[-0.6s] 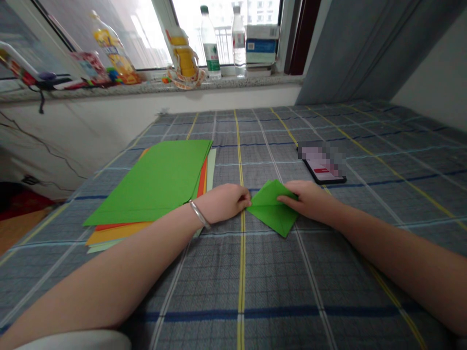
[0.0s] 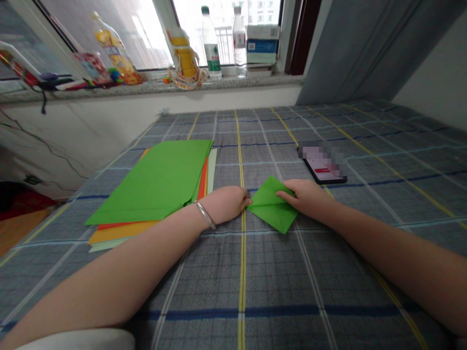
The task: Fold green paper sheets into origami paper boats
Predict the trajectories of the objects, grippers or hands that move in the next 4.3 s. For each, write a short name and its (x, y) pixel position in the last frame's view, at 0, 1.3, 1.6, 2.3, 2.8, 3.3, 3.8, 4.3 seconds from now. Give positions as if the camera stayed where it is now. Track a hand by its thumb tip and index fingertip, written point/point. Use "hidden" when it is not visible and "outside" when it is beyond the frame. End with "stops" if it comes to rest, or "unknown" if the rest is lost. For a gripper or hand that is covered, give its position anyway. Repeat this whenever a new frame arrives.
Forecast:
left hand: (250, 201)/(244, 206) (269, 210)/(272, 189) (271, 213)/(276, 192) (274, 218)/(283, 194) (274, 219)/(285, 198) stops
right hand: (277, 193)/(284, 199) (279, 190)/(276, 185) (278, 190)/(276, 186) (289, 198)/(304, 200) (290, 202)/(306, 203) (292, 201)/(306, 203) (302, 206)/(312, 207) (287, 196)/(296, 197)

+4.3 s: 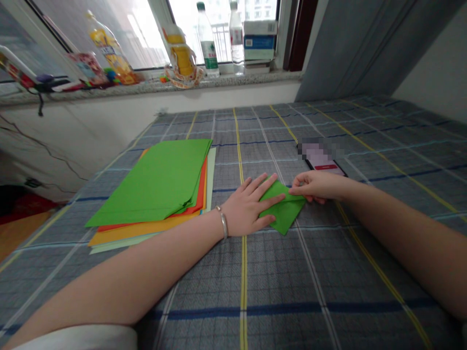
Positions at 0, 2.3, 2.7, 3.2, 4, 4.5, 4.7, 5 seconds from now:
folded green origami paper: (282, 206) (277, 204) (279, 203) (277, 205) (278, 177) (274, 175) stops
right hand: (287, 194)/(296, 195) (300, 201)/(314, 198) (292, 182)/(305, 193) (283, 192)/(298, 197) (274, 194)/(276, 206) (285, 176)/(293, 189) (279, 183)/(283, 192) (289, 170)/(287, 163)

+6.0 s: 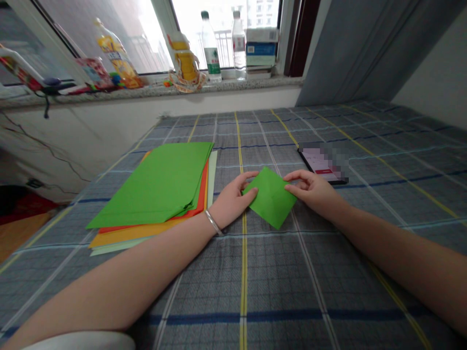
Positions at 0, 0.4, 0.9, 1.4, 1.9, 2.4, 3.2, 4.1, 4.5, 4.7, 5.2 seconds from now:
folded green origami paper: (271, 196) (272, 200) (273, 203) (273, 206) (275, 205) (275, 204) (271, 193) stops
left hand: (258, 190)/(259, 174) (260, 199)/(260, 178) (259, 201)/(261, 183) (268, 217)/(273, 193) (266, 223)/(273, 210) (268, 222)/(271, 220) (266, 209)/(268, 209) (263, 191)/(261, 199) (263, 191)/(260, 194) (262, 191)/(259, 192) (259, 190)/(260, 188)
right hand: (284, 188)/(284, 182) (282, 196)/(281, 188) (281, 199)/(280, 191) (278, 207)/(274, 198) (289, 209)/(281, 205) (297, 212)/(283, 212) (282, 205)/(279, 207) (279, 192)/(291, 199) (277, 190)/(282, 194) (277, 190)/(280, 191) (278, 189)/(271, 184)

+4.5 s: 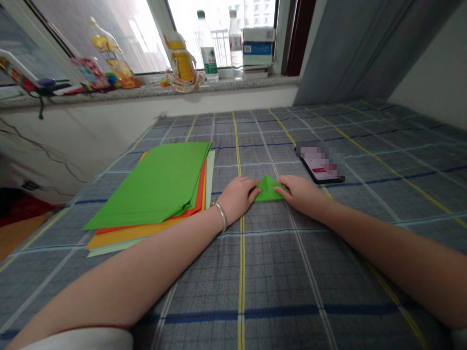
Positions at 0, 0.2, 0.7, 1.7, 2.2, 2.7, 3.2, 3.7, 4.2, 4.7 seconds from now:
left hand: (260, 190)/(258, 193) (259, 190)/(257, 191) (257, 189)/(258, 187) (257, 196)/(257, 193) (253, 210)/(241, 207) (248, 205)/(240, 211) (245, 207)/(238, 211) stops
right hand: (275, 189)/(279, 193) (274, 188)/(277, 190) (275, 188)/(268, 183) (275, 191)/(277, 191) (273, 194)/(285, 197) stops

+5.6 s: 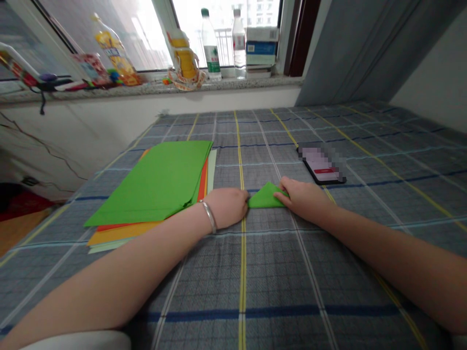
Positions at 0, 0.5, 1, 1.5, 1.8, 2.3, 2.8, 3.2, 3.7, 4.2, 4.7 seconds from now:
left hand: (245, 202)/(242, 204) (269, 200)/(274, 185) (269, 201)/(274, 185) (270, 201)/(274, 185) (276, 202)/(273, 186) (271, 205)/(274, 184) (256, 206)/(267, 186) (245, 207)/(264, 191) (258, 208)/(264, 197) (266, 202)/(268, 197) (271, 197)/(266, 198)
right hand: (277, 194)/(283, 193) (277, 193)/(280, 189) (288, 204)/(295, 198) (287, 203)/(303, 205) (287, 204)/(302, 205) (292, 206)/(305, 204) (297, 206)/(306, 203) (300, 207)/(305, 202) (284, 207)/(286, 204) (282, 199)/(277, 199) (273, 198)/(275, 197)

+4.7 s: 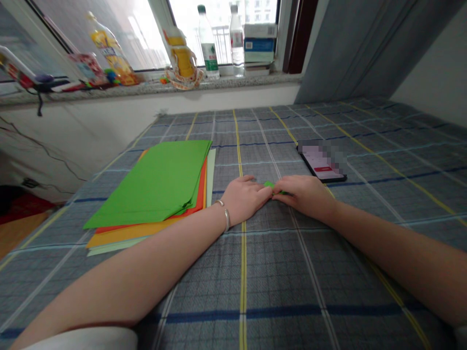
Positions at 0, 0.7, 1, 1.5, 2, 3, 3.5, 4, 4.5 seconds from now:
left hand: (271, 197)/(266, 197) (266, 189)/(264, 190) (263, 186)/(261, 187) (263, 188)/(263, 187) (264, 189)/(262, 191) (257, 188)/(257, 191) (250, 183)/(250, 184) (246, 178)/(245, 180) (265, 189)/(268, 182)
right hand: (273, 197)/(275, 196) (284, 190)/(284, 191) (291, 186)/(293, 188) (289, 188)/(288, 184) (278, 196)/(275, 194) (279, 194)/(279, 195) (288, 185)/(287, 188) (294, 179)/(294, 182) (284, 185)/(284, 186)

